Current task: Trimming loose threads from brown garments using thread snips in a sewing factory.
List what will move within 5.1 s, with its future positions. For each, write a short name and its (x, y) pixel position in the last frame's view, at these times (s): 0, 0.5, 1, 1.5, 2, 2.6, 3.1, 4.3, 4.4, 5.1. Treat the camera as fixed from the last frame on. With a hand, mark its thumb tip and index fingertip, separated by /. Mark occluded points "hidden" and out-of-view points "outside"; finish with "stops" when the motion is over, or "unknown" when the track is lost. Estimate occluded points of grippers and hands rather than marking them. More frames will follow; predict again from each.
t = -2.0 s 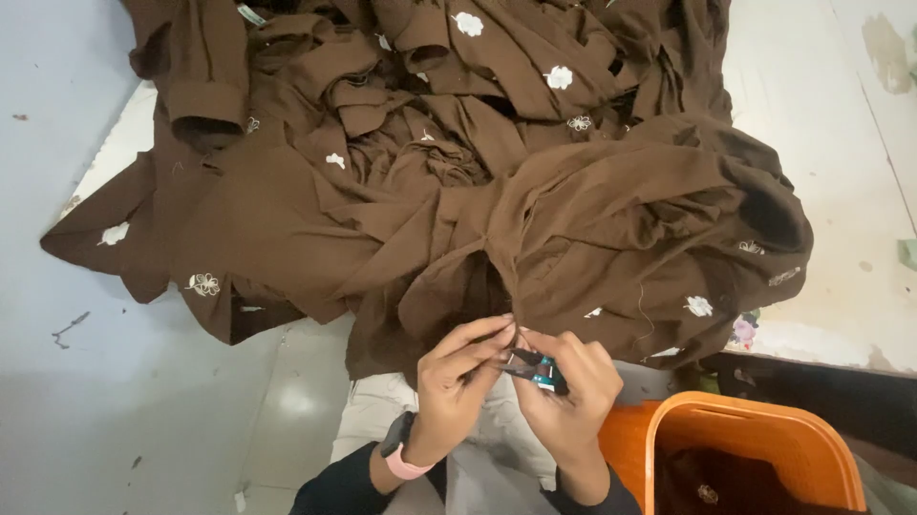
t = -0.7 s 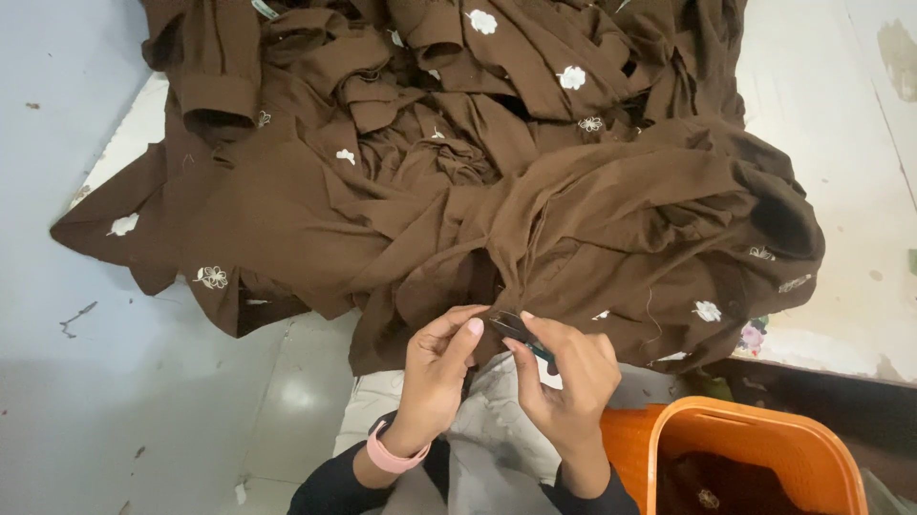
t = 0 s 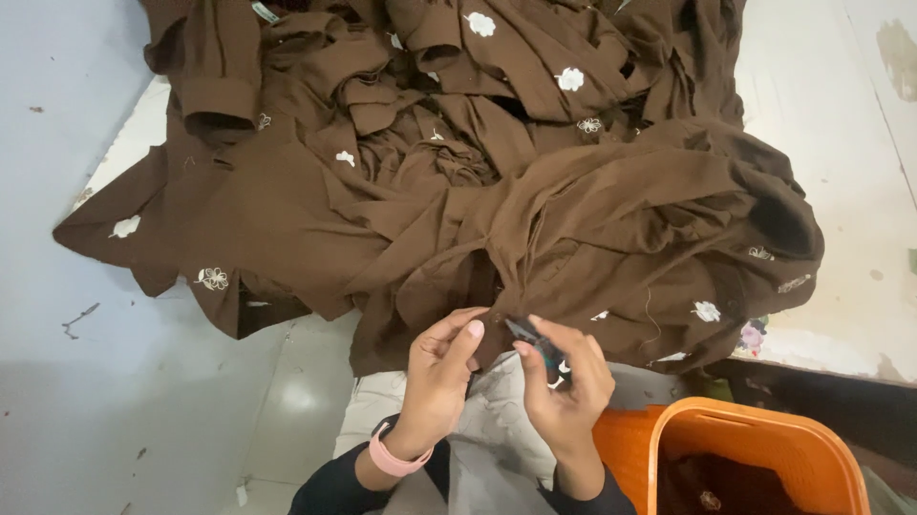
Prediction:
teal and black thread snips: (539, 349) (526, 350) (528, 331) (525, 333) (526, 335) (521, 332) (529, 339) (537, 353) (541, 350) (556, 381)
left hand: (476, 326)/(492, 312) (474, 327)/(492, 318) (474, 322)/(481, 300) (480, 327)/(484, 309) (479, 331)/(484, 312) (474, 328)/(475, 317) (476, 331)/(489, 331) (502, 387)/(511, 371) (490, 417)/(463, 369) (481, 355)/(482, 372)
right hand: (522, 340)/(533, 330) (515, 341)/(517, 331) (507, 326)/(514, 306) (508, 324)/(509, 313) (506, 333)/(512, 314) (503, 330)/(503, 315) (512, 338)/(519, 325) (510, 344)/(518, 318) (512, 343)/(522, 324) (541, 375)/(554, 366)

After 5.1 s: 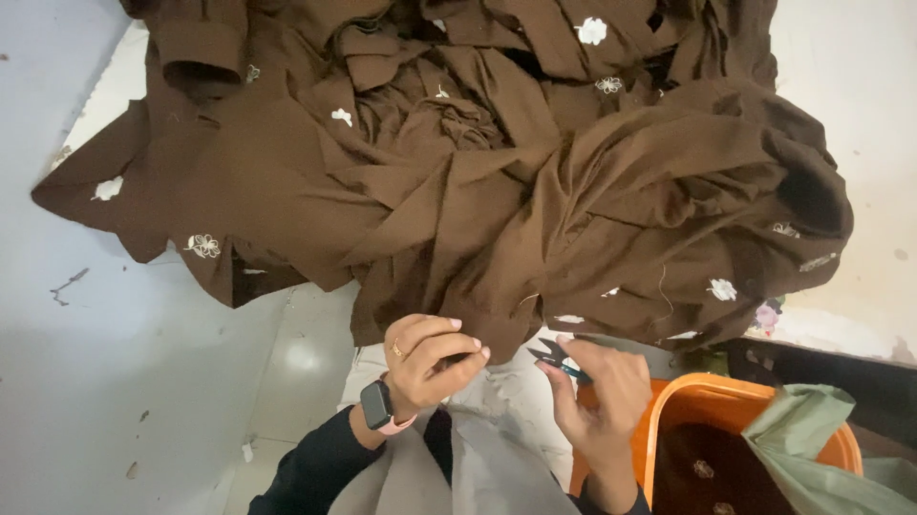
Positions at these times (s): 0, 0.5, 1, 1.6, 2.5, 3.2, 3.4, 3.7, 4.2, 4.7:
teal and black thread snips: (563, 365) (550, 367) (571, 358) (559, 356) (553, 365) (574, 373) (568, 359) (544, 360) (616, 354) (583, 353)
left hand: (484, 337)/(486, 355) (474, 331)/(492, 351) (492, 337)/(505, 356) (502, 355)/(505, 362) (509, 365)/(506, 365) (491, 355)/(506, 351) (501, 352)/(500, 352) (496, 378)/(504, 364) (440, 334)/(453, 284) (432, 319)/(456, 309)
right hand: (547, 359)/(561, 349) (526, 370)/(541, 355) (544, 356)/(557, 339) (537, 357)/(547, 343) (530, 366)/(544, 353) (539, 372)/(559, 338) (542, 361)/(562, 347) (530, 357)/(538, 346) (630, 356)/(604, 353) (569, 345)/(564, 332)

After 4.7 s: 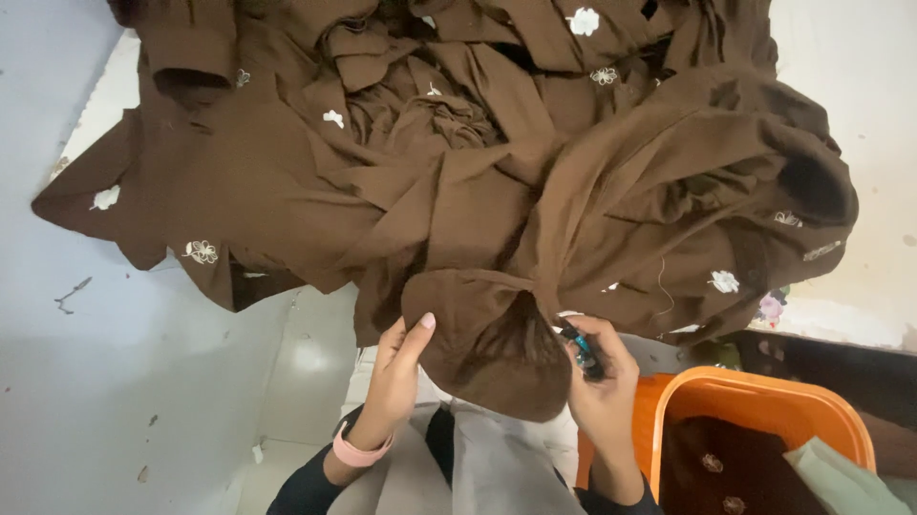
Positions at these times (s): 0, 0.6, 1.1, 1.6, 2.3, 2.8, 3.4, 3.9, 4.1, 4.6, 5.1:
teal and black thread snips: (582, 348) (580, 378) (608, 375) (599, 303) (535, 394) (477, 475) (511, 446) (519, 437) (519, 434) (850, 297) (762, 252)
brown shirt with white embroidered flowers: (605, 213) (604, 216) (600, 218) (605, 217) (587, 228) (574, 239) (588, 233) (607, 226) (610, 227) (605, 224) (612, 219)
left hand: (429, 318)/(453, 307) (449, 327)/(452, 298) (506, 287)/(529, 302) (517, 336)/(544, 317) (427, 364)/(398, 382) (465, 393)/(473, 390) (477, 410)/(485, 401) (470, 400)/(481, 396) (461, 397)/(482, 400) (491, 345)/(468, 310) (386, 280)/(386, 273)
right hand: (567, 341)/(562, 327) (535, 352)/(544, 355) (576, 349)/(560, 355) (570, 278)/(568, 275) (514, 353)/(501, 361) (461, 442)/(460, 434) (496, 412)/(493, 409) (520, 400)/(492, 385) (523, 398)/(477, 374) (816, 321)/(826, 273) (753, 258)/(809, 186)

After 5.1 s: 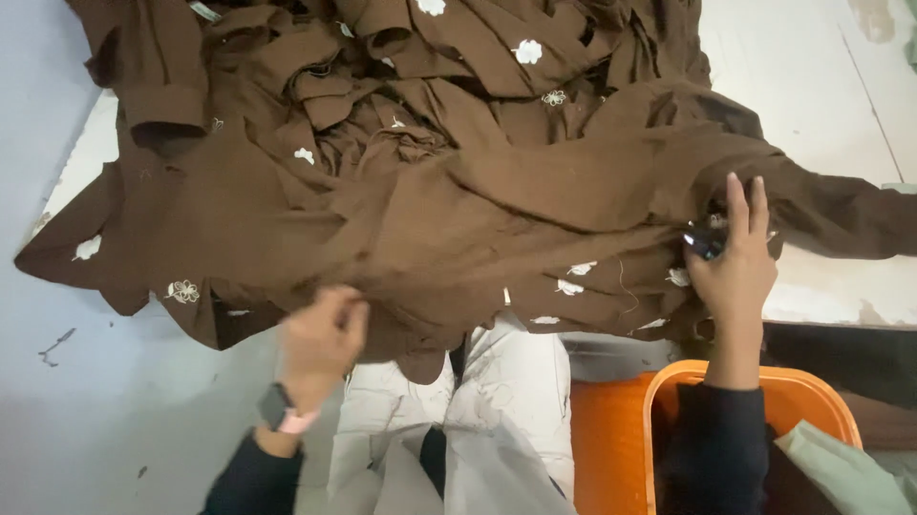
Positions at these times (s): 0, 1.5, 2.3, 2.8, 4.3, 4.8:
teal and black thread snips: (702, 243) (601, 348) (475, 335) (438, 329) (470, 323) (471, 341)
brown shirt with white embroidered flowers: (562, 226) (492, 201) (458, 219) (458, 224) (465, 217) (461, 216)
left hand: (357, 304)/(357, 298) (248, 247)/(265, 220) (375, 290)/(387, 306) (387, 314)/(399, 324) (433, 324)/(409, 335) (425, 321)/(410, 306)
right hand: (696, 250)/(730, 179) (581, 362)/(575, 346) (457, 342)/(468, 323) (421, 330)/(429, 317) (456, 320)/(459, 320) (464, 343)/(473, 333)

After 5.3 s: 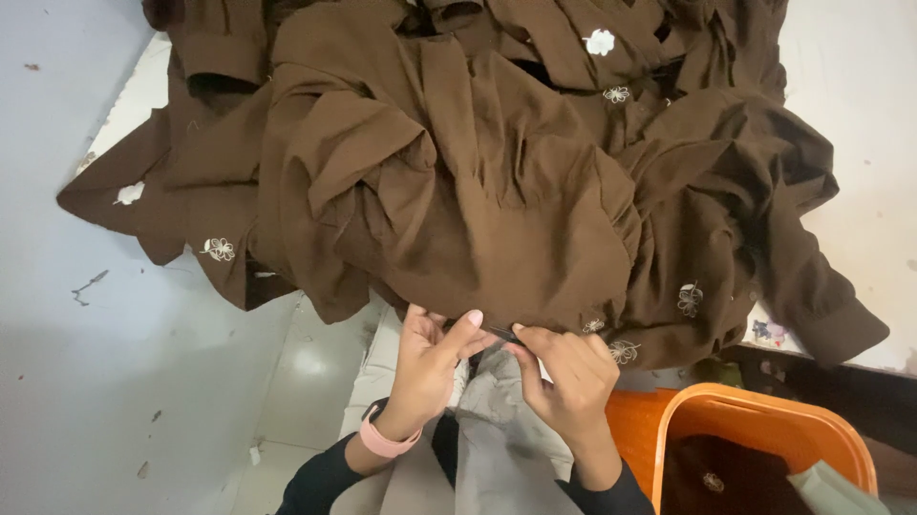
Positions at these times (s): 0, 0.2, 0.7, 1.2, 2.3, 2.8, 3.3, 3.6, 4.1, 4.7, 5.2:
teal and black thread snips: (521, 345) (522, 347) (579, 332) (596, 333) (586, 345) (629, 336) (541, 326) (528, 327) (528, 329) (542, 330) (559, 328)
brown shirt with white embroidered flowers: (526, 209) (527, 210) (535, 214) (556, 217) (556, 217) (550, 218) (544, 214) (543, 213) (542, 215) (551, 215) (554, 214)
left hand: (477, 315)/(460, 303) (468, 329)/(458, 294) (484, 308)/(498, 303) (530, 326)/(495, 322) (528, 332)/(519, 324) (471, 309)/(476, 326) (493, 318)/(447, 319) (487, 324)/(451, 320) (494, 329)/(457, 328) (499, 327)/(463, 329) (501, 317)/(479, 292)
right hand: (515, 338)/(519, 333) (507, 342)/(528, 315) (578, 321)/(553, 322) (565, 306)/(558, 304) (557, 338)/(588, 328) (586, 317)/(590, 319) (528, 331)/(544, 315) (510, 328)/(520, 315) (513, 329)/(517, 322) (523, 332)/(529, 322) (538, 330)/(550, 308)

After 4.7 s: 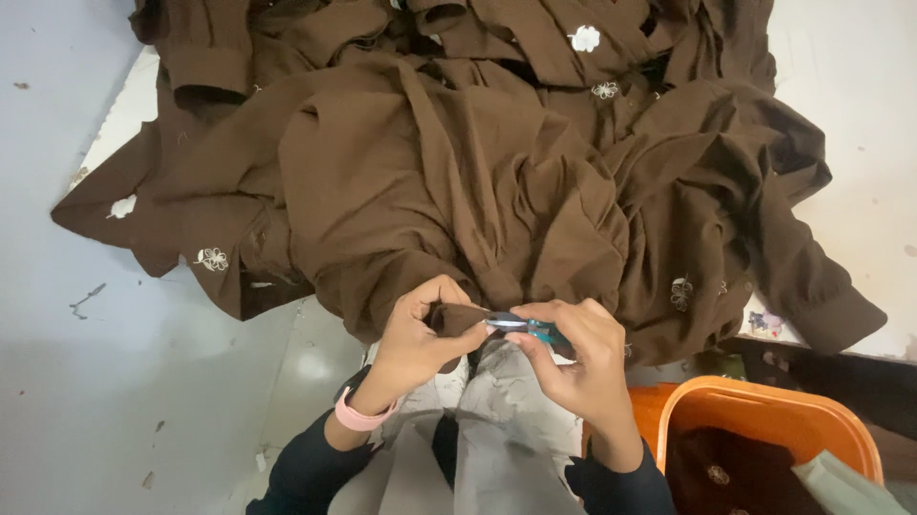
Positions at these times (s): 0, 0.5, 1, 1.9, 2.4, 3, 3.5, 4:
teal and black thread snips: (529, 328) (546, 325) (674, 340) (751, 322) (642, 340) (423, 291) (416, 285) (457, 288)
brown shirt with white embroidered flowers: (534, 212) (536, 211) (516, 206) (516, 206) (504, 222) (479, 228) stops
left hand: (488, 326)/(451, 329) (488, 315)/(464, 292) outside (384, 149)/(353, 73) (383, 265)/(394, 225) (362, 279)/(353, 249) (367, 279)/(360, 251) (391, 292)/(364, 268)
right hand: (509, 331)/(516, 320) (525, 327)/(537, 306) (639, 324)/(681, 305) (766, 319)/(768, 294) (622, 336)/(612, 318) (413, 300)/(421, 281) (403, 293)/(407, 279) (440, 296)/(449, 275)

